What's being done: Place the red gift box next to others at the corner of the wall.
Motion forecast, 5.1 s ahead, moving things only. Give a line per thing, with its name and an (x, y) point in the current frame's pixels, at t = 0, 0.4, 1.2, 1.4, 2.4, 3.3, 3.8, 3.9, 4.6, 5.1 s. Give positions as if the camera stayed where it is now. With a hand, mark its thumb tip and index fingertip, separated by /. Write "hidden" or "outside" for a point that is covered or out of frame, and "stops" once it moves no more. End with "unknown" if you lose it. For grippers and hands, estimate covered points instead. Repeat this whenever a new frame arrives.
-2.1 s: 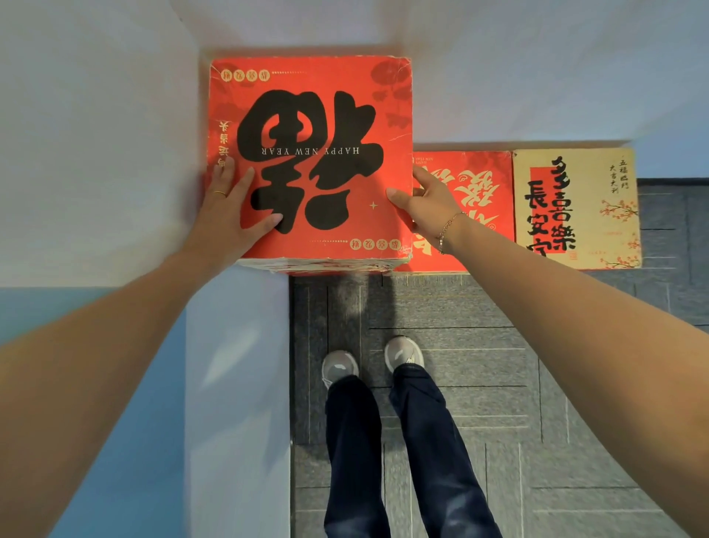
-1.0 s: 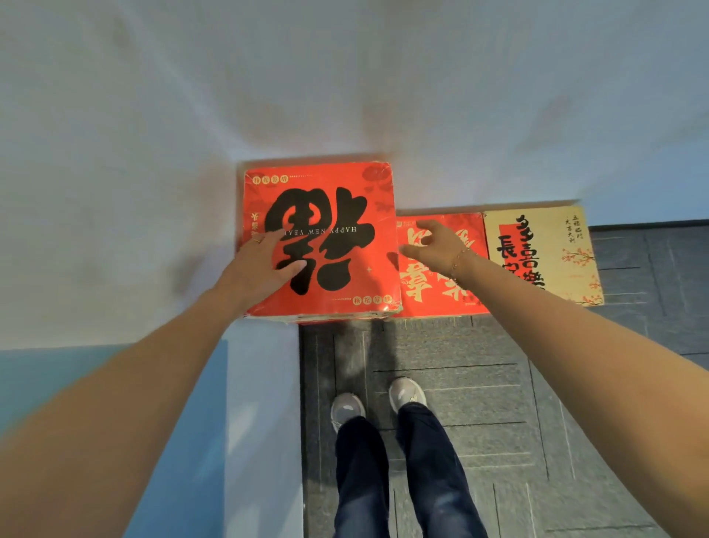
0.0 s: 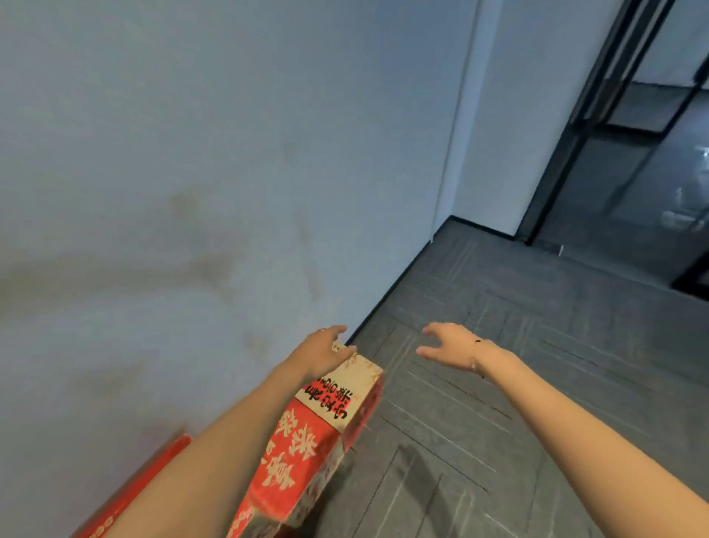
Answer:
left hand: (355, 349)/(344, 327) (556, 358)/(535, 340) outside outside outside outside outside outside outside outside
right hand: (416, 348)/(423, 329) outside unknown

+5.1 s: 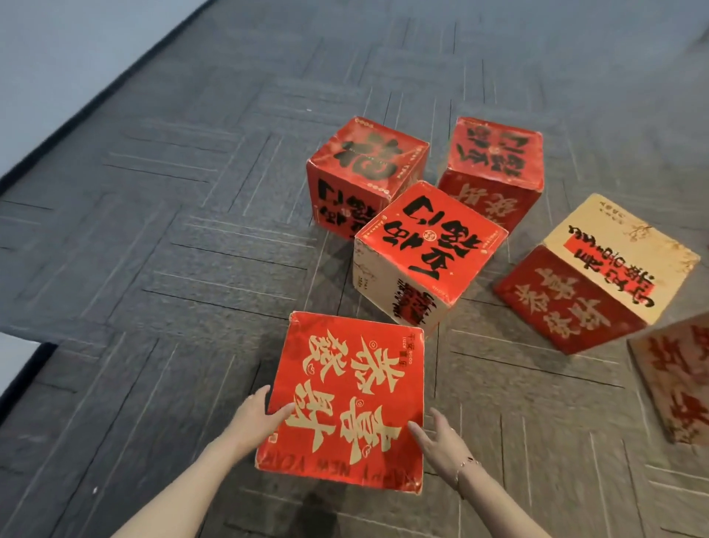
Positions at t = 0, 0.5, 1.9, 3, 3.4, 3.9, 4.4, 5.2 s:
red gift box with gold characters on top: (346, 399) (346, 403) outside hidden hidden hidden hidden hidden

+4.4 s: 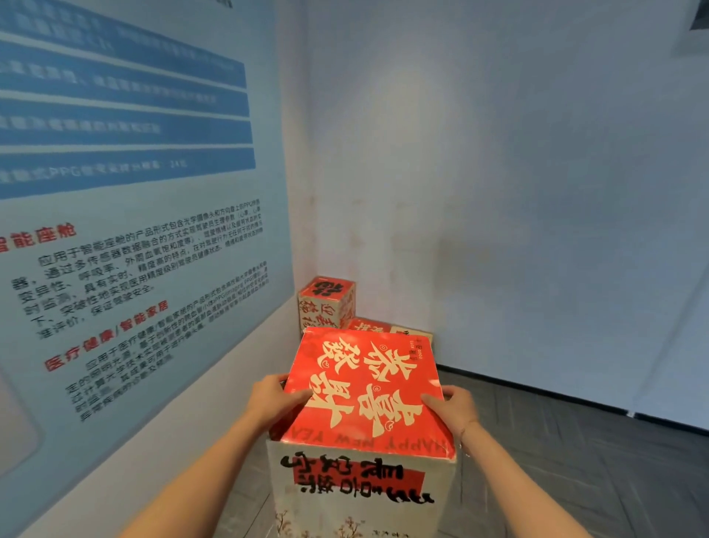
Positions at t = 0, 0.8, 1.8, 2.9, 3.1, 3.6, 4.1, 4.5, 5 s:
red gift box with gold characters on top: (363, 425) (370, 323) (399, 271) (373, 265) (373, 276) (372, 289) (370, 297) stops
left hand: (313, 390)/(305, 381) (343, 296)/(337, 295) (378, 255)/(374, 255) (357, 256)/(355, 255) (357, 266)/(354, 266) (356, 282)/(351, 280) (354, 292)/(349, 289) stops
right hand: (421, 394)/(426, 394) (406, 305)/(411, 308) (422, 259)/(428, 262) (390, 262)/(397, 265) (389, 274)/(394, 280) (389, 287)/(393, 293) (385, 297)/(388, 301) stops

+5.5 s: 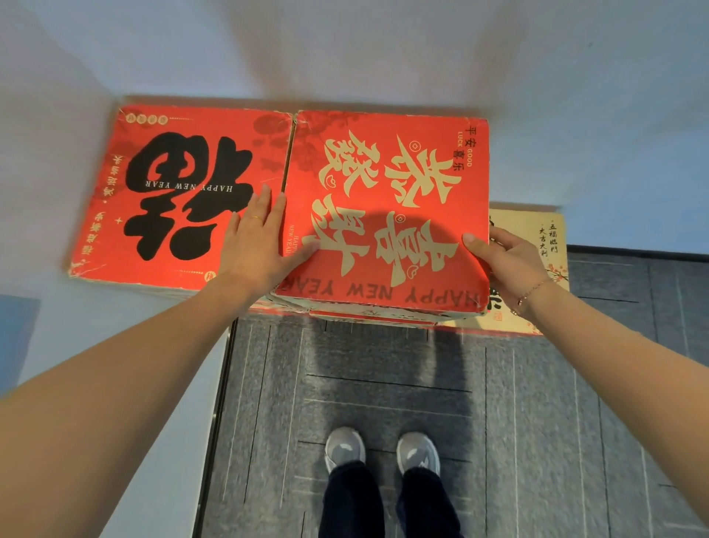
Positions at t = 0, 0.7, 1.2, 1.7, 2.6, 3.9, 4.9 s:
red gift box with gold characters on top: (382, 213) (384, 216) (384, 219) (386, 217) (378, 229) stops
left hand: (320, 241)/(279, 188) (317, 252)/(284, 198) (315, 258)/(283, 203) (315, 258)/(283, 203) (273, 230)/(262, 200) (289, 229)/(266, 195) unknown
right hand: (464, 236)/(466, 227) (462, 239)/(466, 231) (462, 241)/(464, 236) (461, 237)/(467, 228) (460, 229)/(476, 220) (468, 230)/(480, 231) unknown

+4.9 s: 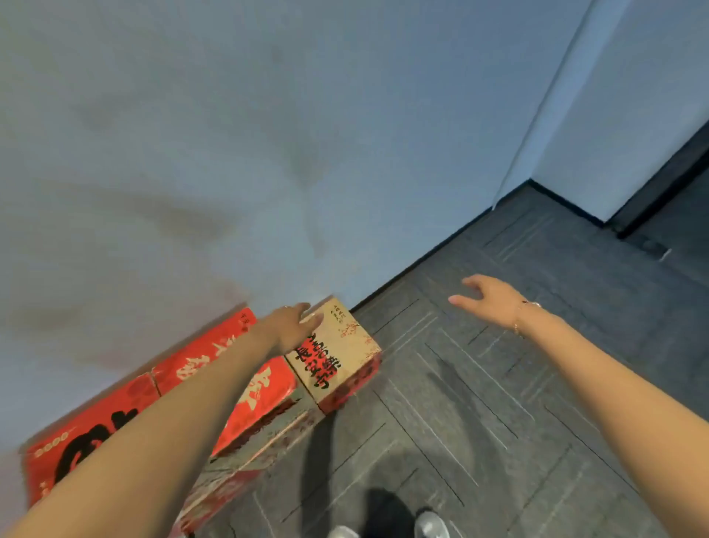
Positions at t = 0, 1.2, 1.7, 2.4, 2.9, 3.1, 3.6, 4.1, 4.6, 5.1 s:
left hand: (323, 314)/(308, 304) outside unknown

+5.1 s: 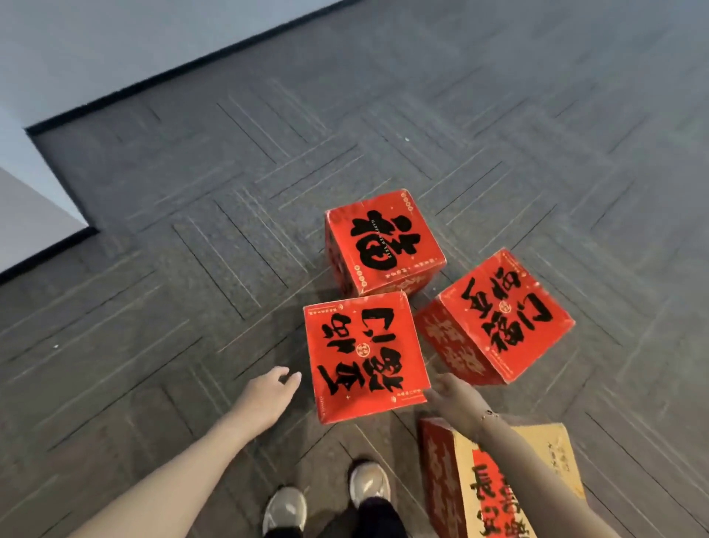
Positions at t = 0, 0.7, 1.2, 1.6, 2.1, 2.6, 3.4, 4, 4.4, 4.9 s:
red gift box with four black characters on top: (364, 355) (362, 359) (351, 369) (298, 337) outside hidden hidden hidden hidden hidden
left hand: (297, 369)/(289, 368) (319, 366)/(304, 367) (299, 370)/(286, 375) (208, 369)/(200, 363) unknown
right hand: (422, 387)/(432, 380) (402, 361)/(418, 344) (395, 350)/(406, 335) (351, 307)/(362, 277) outside unknown

